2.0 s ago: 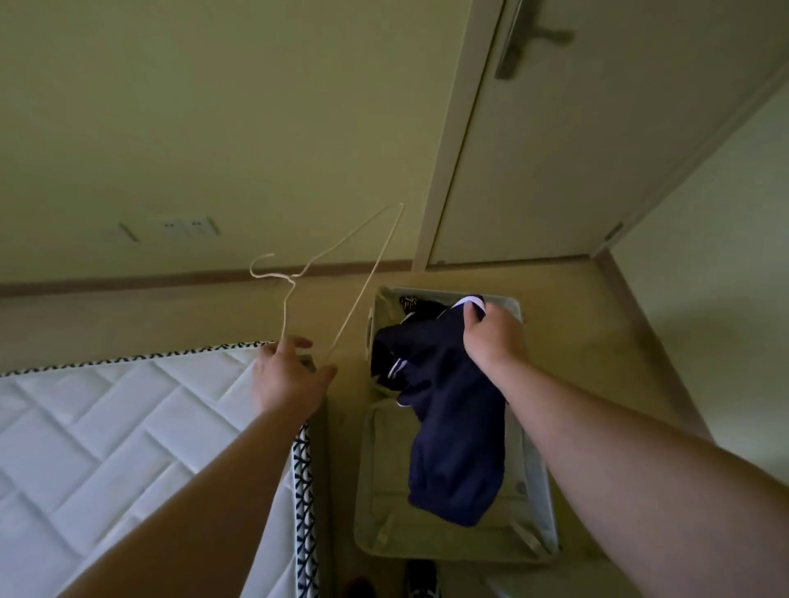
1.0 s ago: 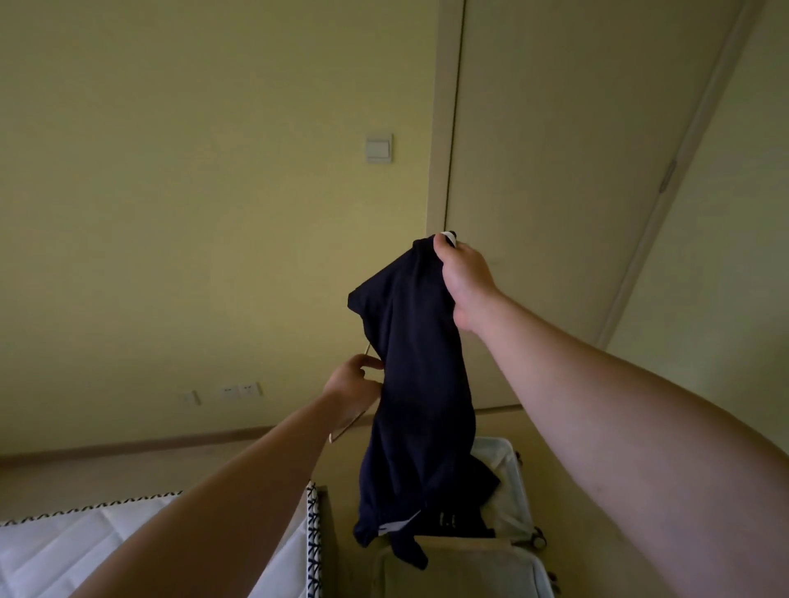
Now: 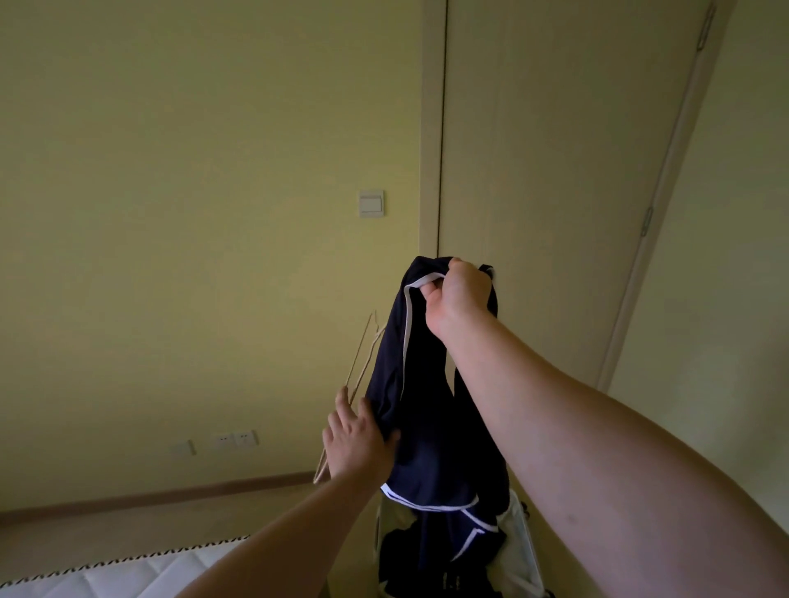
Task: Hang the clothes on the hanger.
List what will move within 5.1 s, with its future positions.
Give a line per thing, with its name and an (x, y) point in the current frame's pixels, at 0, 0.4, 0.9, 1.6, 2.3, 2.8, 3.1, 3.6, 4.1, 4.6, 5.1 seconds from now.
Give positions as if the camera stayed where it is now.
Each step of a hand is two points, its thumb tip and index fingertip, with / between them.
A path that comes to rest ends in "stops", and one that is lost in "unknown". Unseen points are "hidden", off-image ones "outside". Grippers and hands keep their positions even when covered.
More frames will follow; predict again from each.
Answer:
pale pink wire hanger: (359, 370) (412, 284) (453, 287) (365, 322) (464, 268) (467, 249) (446, 266) (369, 314) (390, 319) (410, 322) (394, 316)
navy track pants with white stripes: (434, 413) (430, 417) (381, 425) (452, 483) (447, 457) (428, 452) (406, 453) (389, 469) (375, 472) (345, 416) (365, 448)
left hand: (396, 429)/(365, 405) (359, 314)/(357, 335) (389, 286)/(392, 296) (352, 266)/(329, 285) (382, 383)/(382, 381) (370, 413)/(389, 409) (337, 375)/(355, 369) (355, 329)/(358, 319) (353, 295)/(350, 309) (342, 285)/(376, 275) (306, 288)/(325, 283)
right hand: (446, 264)/(451, 261) (509, 279)/(523, 285) (401, 295)/(408, 289) (405, 348)/(424, 342) (451, 299)/(440, 325) (435, 278)/(425, 304) (417, 309)/(411, 335) (388, 362)/(400, 384) (406, 358)/(405, 378) (421, 375)/(410, 381) (446, 358)/(445, 370)

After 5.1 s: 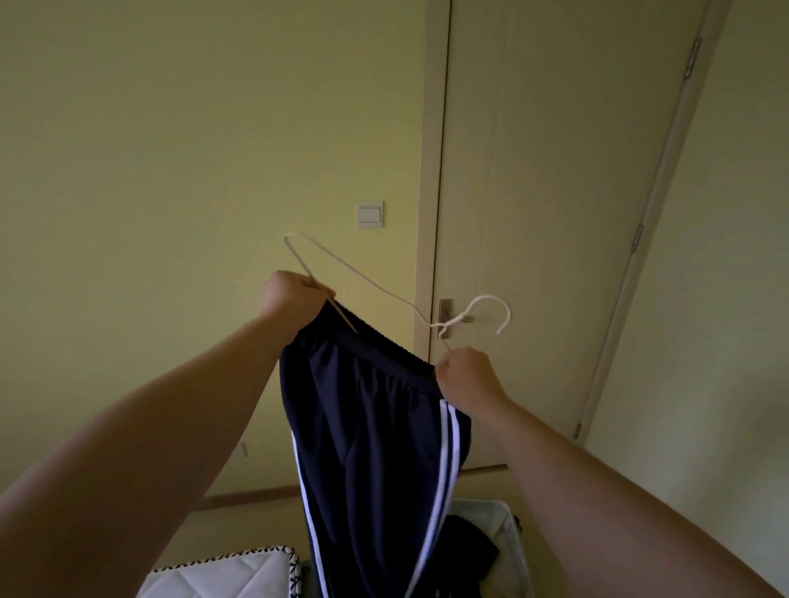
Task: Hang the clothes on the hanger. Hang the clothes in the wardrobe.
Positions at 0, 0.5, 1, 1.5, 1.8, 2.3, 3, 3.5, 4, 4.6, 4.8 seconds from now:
pale pink wire hanger: (401, 328) (415, 351) (403, 346) (418, 360) (417, 374) (418, 380) (459, 496) hidden hidden hidden hidden
navy track pants with white stripes: (370, 462) (388, 469) (418, 465) (411, 485) (406, 499) (421, 549) outside hidden hidden hidden hidden
left hand: (311, 298)/(331, 294) (263, 329)/(276, 313) (375, 341)/(361, 359) (385, 341)/(371, 360) (387, 354)/(373, 372) (385, 358)/(374, 374) (387, 425)/(365, 438) unknown
right hand: (452, 371)/(452, 384) (468, 372)/(459, 379) (444, 347)/(437, 347) (481, 371)/(472, 369) (481, 395)/(471, 389) (491, 415)/(477, 403) outside/(583, 585) unknown

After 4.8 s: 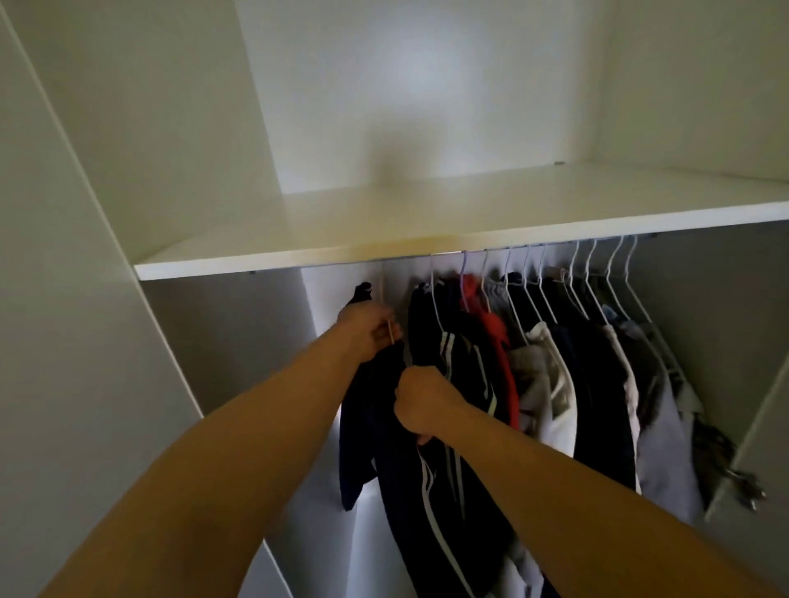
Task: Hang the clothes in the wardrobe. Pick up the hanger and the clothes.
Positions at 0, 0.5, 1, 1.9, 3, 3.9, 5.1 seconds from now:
pale pink wire hanger: (390, 328) (414, 310) (432, 317) (441, 311) hidden hidden hidden
navy track pants with white stripes: (397, 469) (414, 424) (431, 420) (438, 439) hidden hidden hidden
left hand: (393, 316)/(394, 315) (424, 306)/(423, 309) (444, 293)/(435, 294) (397, 306)/(388, 302) unknown
right hand: (405, 396)/(405, 406) (431, 372)/(431, 373) (435, 351)/(442, 340) (437, 342)/(447, 349) unknown

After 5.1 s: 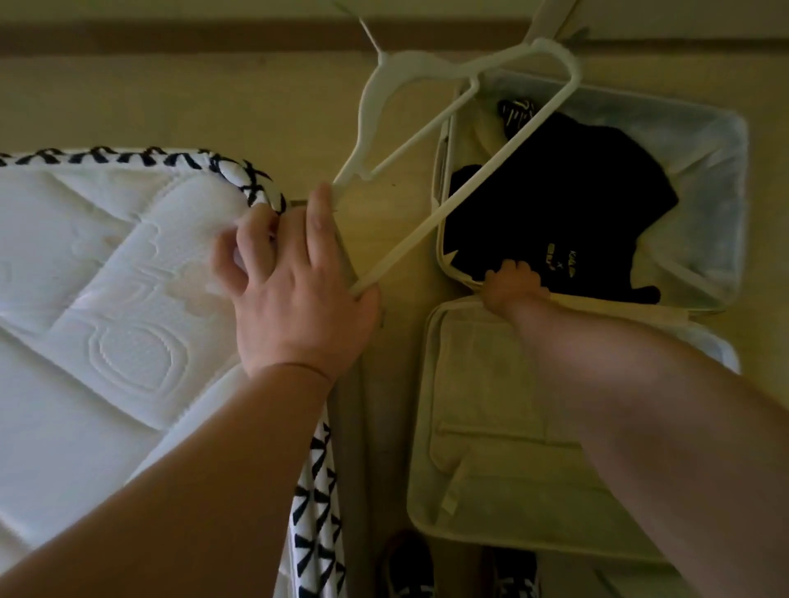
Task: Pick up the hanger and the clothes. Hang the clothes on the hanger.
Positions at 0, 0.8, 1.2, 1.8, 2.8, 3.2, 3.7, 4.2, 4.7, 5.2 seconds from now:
white plastic hanger: (413, 160) (460, 137) hidden hidden hidden hidden hidden hidden hidden hidden
black shorts with yellow logo: (557, 210) (567, 201) (603, 279) hidden hidden hidden hidden hidden outside outside
right hand: (491, 277)/(505, 267) (565, 283)/(587, 270) unknown

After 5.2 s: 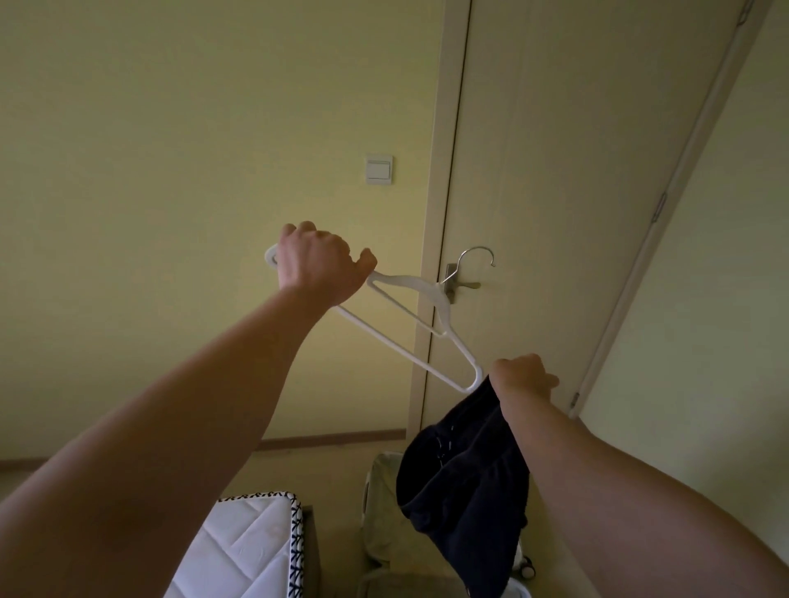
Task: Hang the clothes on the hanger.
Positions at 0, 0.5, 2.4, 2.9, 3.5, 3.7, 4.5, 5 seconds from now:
white plastic hanger: (397, 311) (379, 313) (467, 255) (459, 309) (442, 305) (431, 290) (430, 328) (420, 332)
black shorts with yellow logo: (469, 487) (467, 504) (454, 425) (415, 388) (440, 413) (424, 409) (430, 426) (418, 439)
left hand: (366, 248)/(331, 275) (350, 248)/(323, 269) (387, 395)/(385, 392) (349, 255)/(362, 264) (380, 283)/(365, 293) (360, 285)/(359, 296) (370, 310)/(367, 318) (368, 321)/(357, 327)
right hand: (505, 371)/(518, 372) (500, 387)/(516, 382) (502, 247)/(503, 278) (485, 307)/(502, 335) (495, 313)/(508, 304) (549, 320)/(552, 316) (506, 309)/(513, 319) (462, 336)/(476, 345)

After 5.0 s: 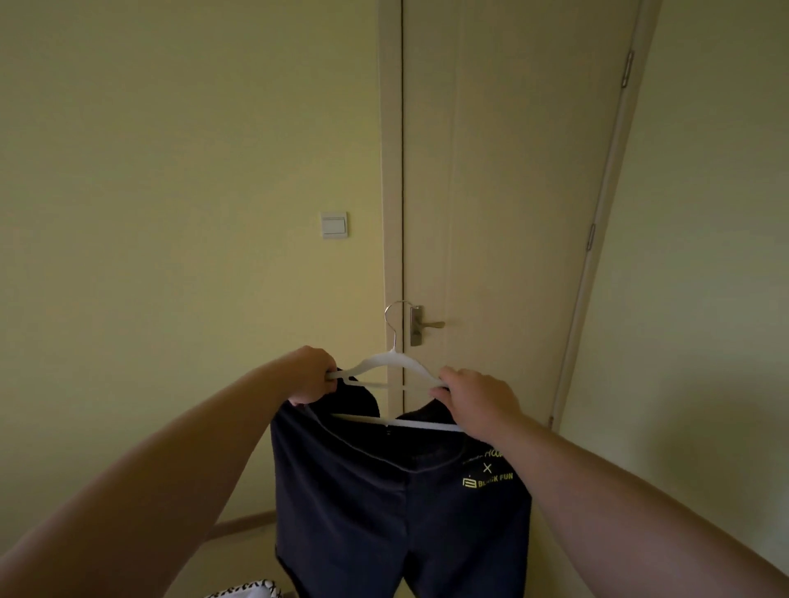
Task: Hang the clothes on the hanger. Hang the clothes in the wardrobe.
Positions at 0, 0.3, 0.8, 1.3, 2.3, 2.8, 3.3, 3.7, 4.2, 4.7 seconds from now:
white plastic hanger: (391, 386) (385, 382) (377, 424) outside hidden hidden hidden hidden hidden hidden
black shorts with yellow logo: (401, 499) (410, 504) (393, 524) outside hidden hidden hidden outside hidden hidden
left hand: (337, 380)/(326, 389) (348, 380)/(329, 368) (332, 407)/(325, 419) (356, 518)/(301, 500) outside outside unknown
right hand: (432, 385)/(446, 392) (432, 381)/(442, 389) (435, 425)/(442, 436) (458, 537)/(473, 555) outside unknown

